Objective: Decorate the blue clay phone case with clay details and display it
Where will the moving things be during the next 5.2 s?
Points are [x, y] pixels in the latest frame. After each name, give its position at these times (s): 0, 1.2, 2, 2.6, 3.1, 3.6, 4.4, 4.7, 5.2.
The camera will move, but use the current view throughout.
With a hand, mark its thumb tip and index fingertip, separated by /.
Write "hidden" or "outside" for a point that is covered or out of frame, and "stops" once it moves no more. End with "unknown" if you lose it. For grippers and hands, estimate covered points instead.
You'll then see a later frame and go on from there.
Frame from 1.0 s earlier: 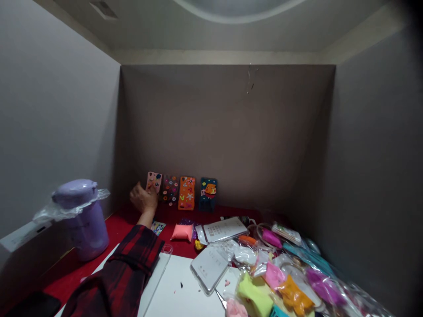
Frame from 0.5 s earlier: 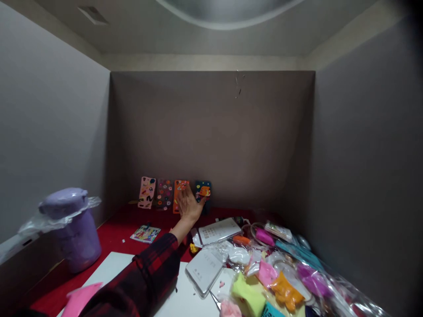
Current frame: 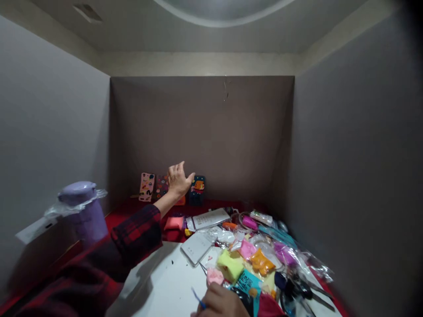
light pink clay in clear plastic bag: [215, 277] [215, 277] [215, 277] [215, 277] [215, 277] [217, 301] [210, 302] [206, 306] [220, 309]
blue-handled craft tool: hidden [247, 261] [266, 295] [256, 294] [254, 292] [249, 284] [256, 292] [255, 301] [237, 305]
left hand: [193, 173]/[185, 163] outside [173, 296]/[179, 298] [174, 290]/[184, 285] [220, 290]/[215, 286] [218, 303]/[217, 291] outside/[212, 301] [216, 312]/[212, 307] outside

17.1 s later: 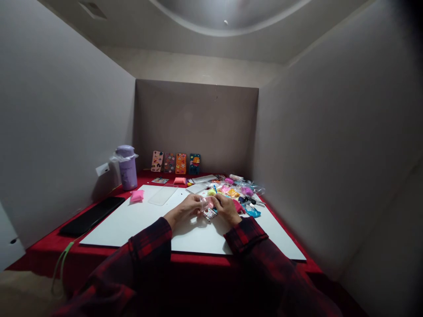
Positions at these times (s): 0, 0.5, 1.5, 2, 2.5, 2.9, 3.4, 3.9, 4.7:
left hand: [210, 203]/[206, 209] [208, 201]/[204, 207] [206, 198]/[202, 201] [204, 194]/[201, 199] [206, 199]/[203, 204] [206, 199]/[203, 203] [204, 197]/[202, 201] [206, 197]/[202, 200] [209, 200]/[205, 201]

